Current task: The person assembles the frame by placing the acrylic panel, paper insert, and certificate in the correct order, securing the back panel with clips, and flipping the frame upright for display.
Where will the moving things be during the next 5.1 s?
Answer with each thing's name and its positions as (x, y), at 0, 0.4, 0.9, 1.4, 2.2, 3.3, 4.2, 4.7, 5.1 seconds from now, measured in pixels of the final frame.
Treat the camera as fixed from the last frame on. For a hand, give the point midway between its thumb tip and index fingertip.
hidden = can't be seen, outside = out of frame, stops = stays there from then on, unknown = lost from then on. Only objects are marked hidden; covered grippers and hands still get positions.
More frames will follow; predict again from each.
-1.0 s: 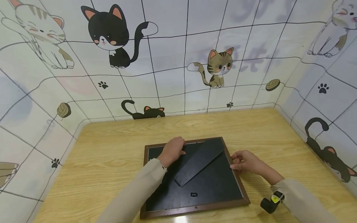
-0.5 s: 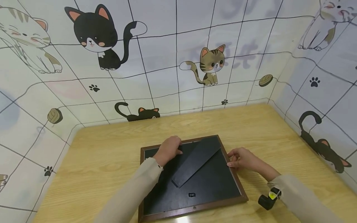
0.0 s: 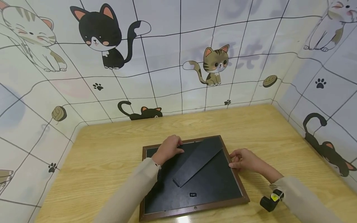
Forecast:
left hand: (185, 148) (185, 146) (184, 146) (185, 146) (184, 146) (186, 145) (197, 144) stops

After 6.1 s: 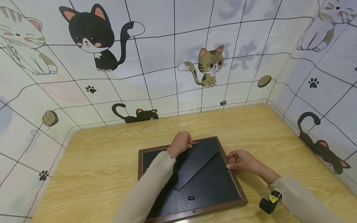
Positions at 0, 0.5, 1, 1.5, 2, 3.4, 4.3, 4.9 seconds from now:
left hand: (194, 146) (195, 146) (194, 145) (192, 144) (193, 145) (193, 162) (185, 164) (185, 165)
right hand: (229, 164) (229, 164) (229, 163) (229, 163) (229, 163) (220, 140) (209, 138) (210, 139)

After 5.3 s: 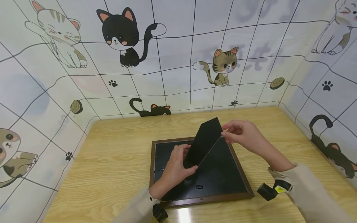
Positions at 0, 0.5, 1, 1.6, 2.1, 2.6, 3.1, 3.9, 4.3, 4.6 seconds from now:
left hand: (196, 157) (189, 160) (173, 166) (156, 188) (154, 202) (157, 201) (156, 202) (154, 201) (155, 198) (155, 195)
right hand: (225, 133) (230, 137) (239, 151) (247, 172) (251, 188) (248, 192) (248, 193) (252, 188) (255, 185) (257, 181)

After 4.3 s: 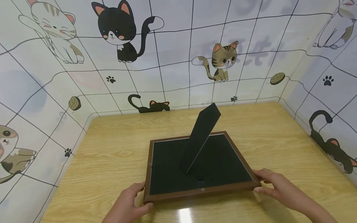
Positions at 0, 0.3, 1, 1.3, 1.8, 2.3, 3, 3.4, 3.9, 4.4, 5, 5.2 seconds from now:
brown wooden picture frame with black kickstand: (197, 164) (198, 163) (199, 161) (200, 160) (200, 159) (201, 158) (201, 157) (202, 157) (203, 156) (204, 156) (203, 154) (203, 153)
left hand: (153, 194) (153, 191) (152, 183) (150, 181) (149, 179) (147, 177) (146, 174) (147, 173) (146, 169) (144, 165) (143, 163) (143, 162)
right hand: (253, 181) (255, 178) (261, 172) (263, 170) (266, 167) (269, 162) (273, 159) (276, 159) (278, 155) (277, 152) (278, 148) (278, 147)

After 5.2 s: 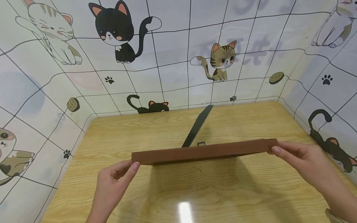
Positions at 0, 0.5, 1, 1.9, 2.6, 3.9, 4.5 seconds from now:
left hand: (141, 163) (143, 162) (143, 159) (143, 155) (143, 155) (142, 148) (142, 144)
right hand: (277, 147) (272, 148) (267, 146) (265, 140) (265, 139) (260, 131) (258, 128)

